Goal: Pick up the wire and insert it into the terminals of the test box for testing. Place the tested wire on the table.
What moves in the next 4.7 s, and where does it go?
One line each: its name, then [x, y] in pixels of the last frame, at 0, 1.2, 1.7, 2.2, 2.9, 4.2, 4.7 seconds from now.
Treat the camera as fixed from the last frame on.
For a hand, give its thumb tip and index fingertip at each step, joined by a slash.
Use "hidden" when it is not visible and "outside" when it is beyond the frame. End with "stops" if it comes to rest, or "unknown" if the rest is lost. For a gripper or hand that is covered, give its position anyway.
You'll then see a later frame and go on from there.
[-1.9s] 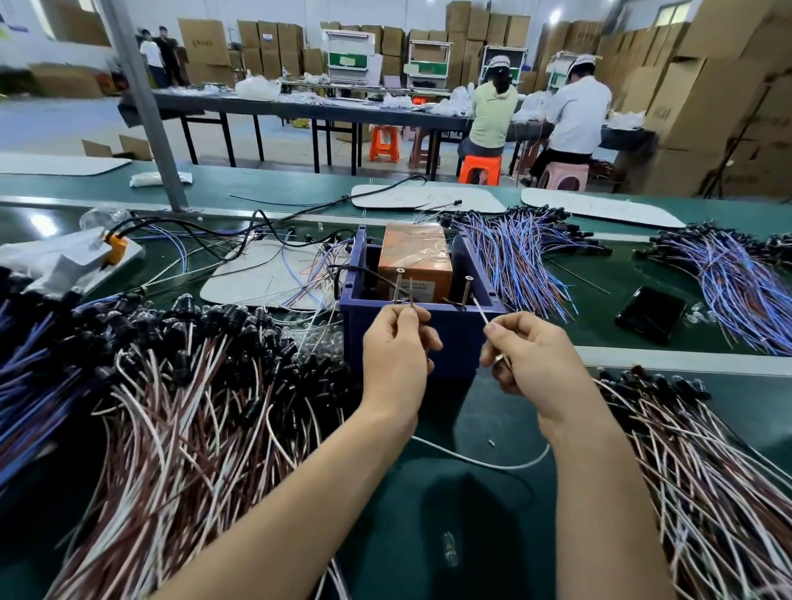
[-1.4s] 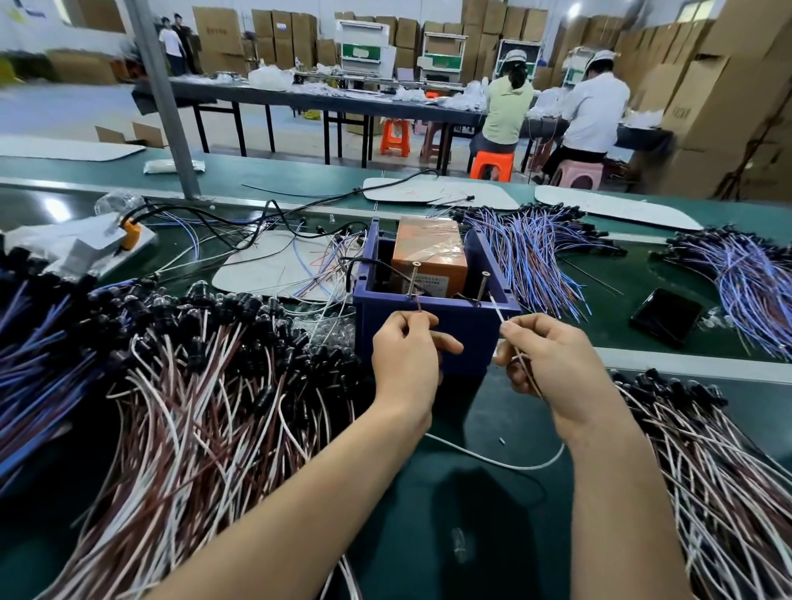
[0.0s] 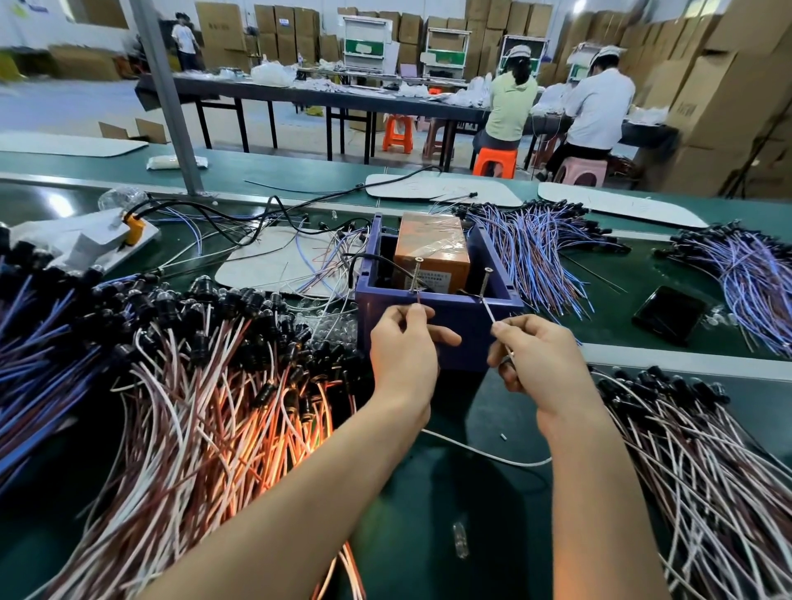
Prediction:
white and brown wire with black bulb socket: [480, 453] [559, 478] [640, 507] hidden hidden hidden hidden
white and brown wire with black bulb socket: hidden hidden hidden [342, 441] [381, 361] [531, 374] [512, 384]
left hand: [415, 305]/[431, 312] [450, 412]/[477, 428] [660, 440]/[690, 425] [385, 384]/[391, 354] [432, 228]/[441, 218] [557, 389]/[554, 329] [541, 365]/[537, 351]
right hand: [494, 326]/[493, 333] [602, 263]/[571, 313] unknown

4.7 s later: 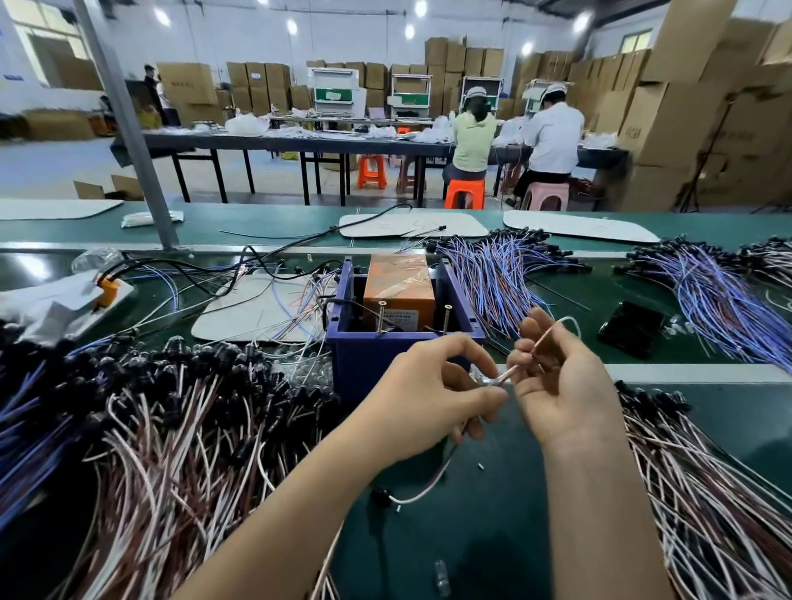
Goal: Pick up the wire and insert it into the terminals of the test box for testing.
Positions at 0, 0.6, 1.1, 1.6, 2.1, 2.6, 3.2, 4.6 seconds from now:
white and brown wire with black bulb socket: [476, 414] [477, 537] [463, 598] [457, 595] [452, 597] [453, 592] [453, 594] [432, 526]
left hand: [499, 394]/[494, 382] [379, 360]/[391, 365] [381, 349]/[391, 374] [383, 350]/[392, 373] [383, 351]/[392, 372] [391, 344]/[400, 366] [380, 350]/[388, 370] [445, 319]/[457, 323]
right hand: [542, 319]/[525, 313] [547, 308]/[513, 323] [464, 353]/[446, 360] [467, 346]/[450, 356] [465, 358]/[447, 366] [470, 348]/[454, 356] [466, 356]/[448, 364] [455, 332]/[450, 356]

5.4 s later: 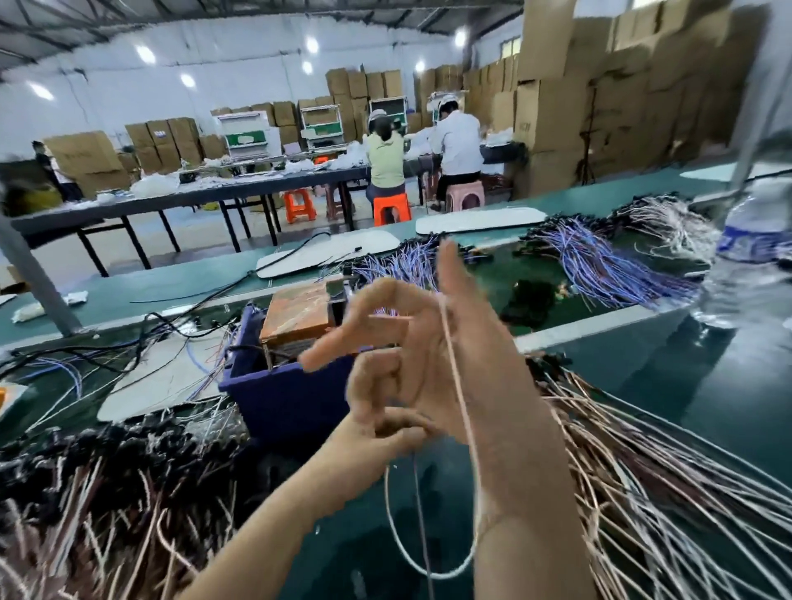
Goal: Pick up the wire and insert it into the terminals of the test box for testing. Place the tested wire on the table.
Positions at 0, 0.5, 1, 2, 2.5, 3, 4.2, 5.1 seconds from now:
white and brown wire with black bulb socket: [464, 563] [530, 516] [468, 523] hidden hidden hidden hidden hidden
white and brown wire with black bulb socket: hidden hidden hidden hidden hidden outside [331, 404] [299, 442]
bundle of white and brown wires with black sockets: [643, 476] [643, 476] [643, 476] [622, 492] [631, 490] [610, 476] [599, 433] [599, 433]
left hand: [426, 436]/[436, 434] [508, 408]/[498, 363] [451, 462]/[452, 424] [595, 593]/[594, 592] outside [301, 527]/[297, 485] [240, 419]/[272, 416] [207, 384]/[237, 382]

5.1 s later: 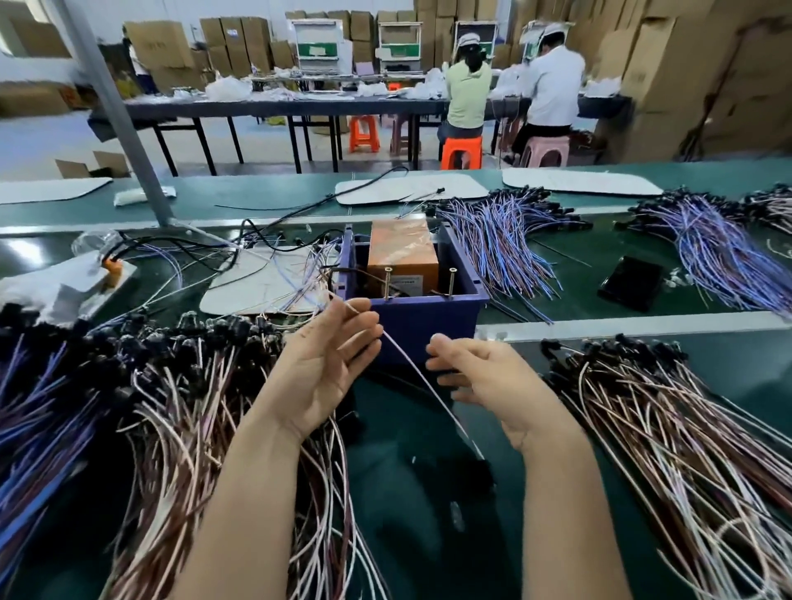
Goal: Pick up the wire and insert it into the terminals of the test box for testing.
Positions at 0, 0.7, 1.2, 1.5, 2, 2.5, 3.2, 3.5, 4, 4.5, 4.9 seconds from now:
white and brown wire with black bulb socket: [423, 377] [387, 392] [384, 435] [386, 444] [387, 452] [410, 469] [410, 472] [411, 472] [412, 468] [436, 475] [444, 440]
left hand: [340, 302]/[370, 306] [279, 299]/[303, 286] [358, 313]/[376, 327] [382, 331]/[396, 339] [384, 344]/[398, 353] [383, 345]/[397, 354] [383, 341]/[397, 351] [384, 340]/[398, 350] [391, 336]/[405, 339] [404, 323]/[419, 337] [413, 321]/[433, 345]
right hand: [426, 338]/[420, 354] [406, 408]/[415, 408] [416, 407]/[421, 405] [422, 429]/[417, 413] [416, 395]/[415, 391] [468, 316]/[452, 321] [456, 333]/[448, 307] [458, 327]/[448, 310] [439, 331]/[424, 316] [447, 341]/[451, 348] [451, 350]/[430, 377]

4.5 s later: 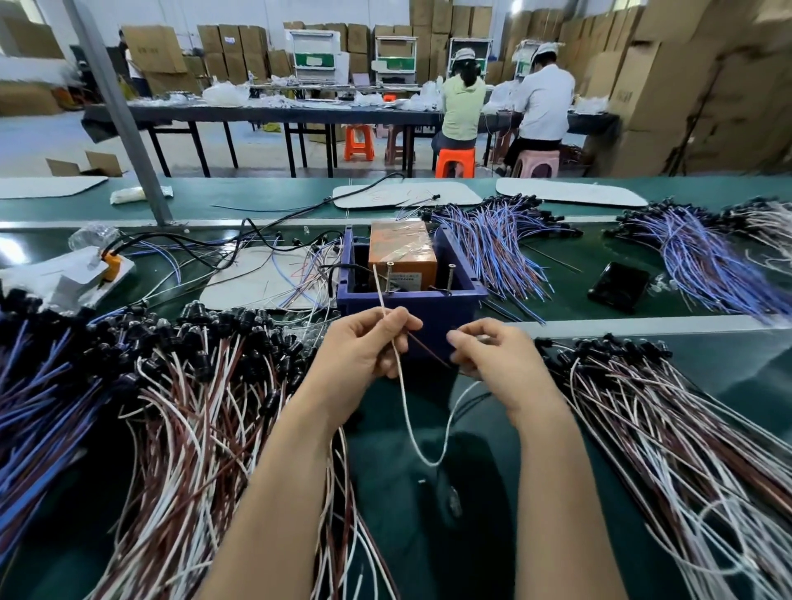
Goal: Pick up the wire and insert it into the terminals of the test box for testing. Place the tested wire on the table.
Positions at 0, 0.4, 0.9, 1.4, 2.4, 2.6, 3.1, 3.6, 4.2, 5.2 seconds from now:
white and brown wire with black bulb socket: [436, 460] [443, 427] [610, 522] hidden hidden hidden hidden hidden hidden hidden
white and brown wire with black bulb socket: hidden hidden hidden hidden [382, 412] [409, 393] [481, 322] [421, 317] [427, 295] [523, 433]
left hand: [406, 313]/[420, 327] [417, 307]/[436, 330] [341, 336]/[444, 303] [329, 296]/[348, 312] [385, 327]/[393, 309] [426, 363]/[439, 348] [425, 318]/[458, 307] [333, 240]/[344, 247] [270, 243]/[286, 232] [358, 269]/[371, 273]
right hand: [446, 334]/[449, 341] [449, 344]/[428, 371] [583, 317]/[607, 259] [506, 374]/[515, 387] [376, 366]/[377, 364] [430, 321]/[428, 319] [519, 332]/[539, 317] [474, 347]/[480, 347] [565, 305]/[547, 302] [539, 273]/[507, 286]

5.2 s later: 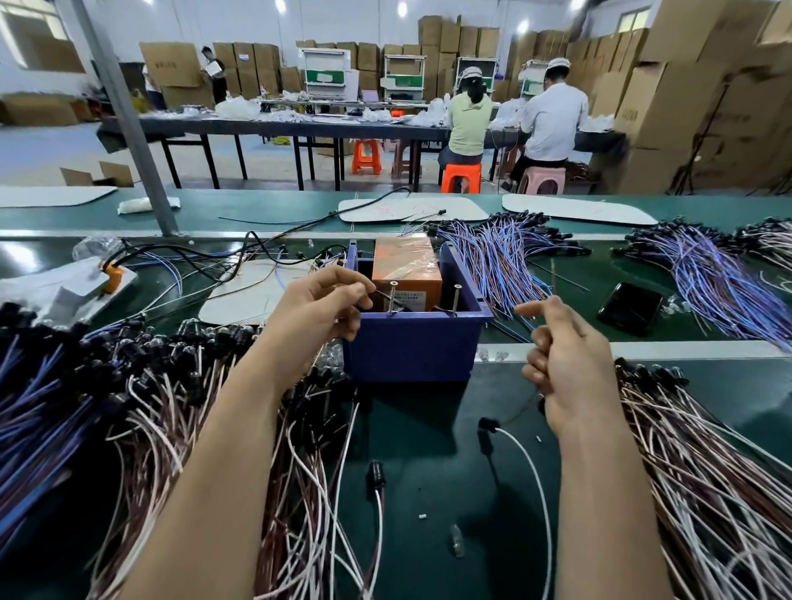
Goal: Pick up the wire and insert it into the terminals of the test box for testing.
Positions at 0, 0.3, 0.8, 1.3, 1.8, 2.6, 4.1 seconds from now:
white and brown wire with black bulb socket: [532, 468] [515, 435] [370, 393] [428, 355] [468, 333] [454, 376] [457, 371]
left hand: [361, 288]/[374, 294] [496, 401]/[502, 381] [465, 320]/[477, 343] [244, 249]/[278, 241] [331, 252]/[358, 254] [393, 333]/[399, 369] [390, 322]/[408, 346]
right hand: [549, 296]/[516, 309] [552, 280]/[517, 285] [603, 318]/[574, 309] [595, 351]/[565, 345] [497, 325]/[491, 331] [467, 330]/[465, 338] [468, 331]/[468, 339]

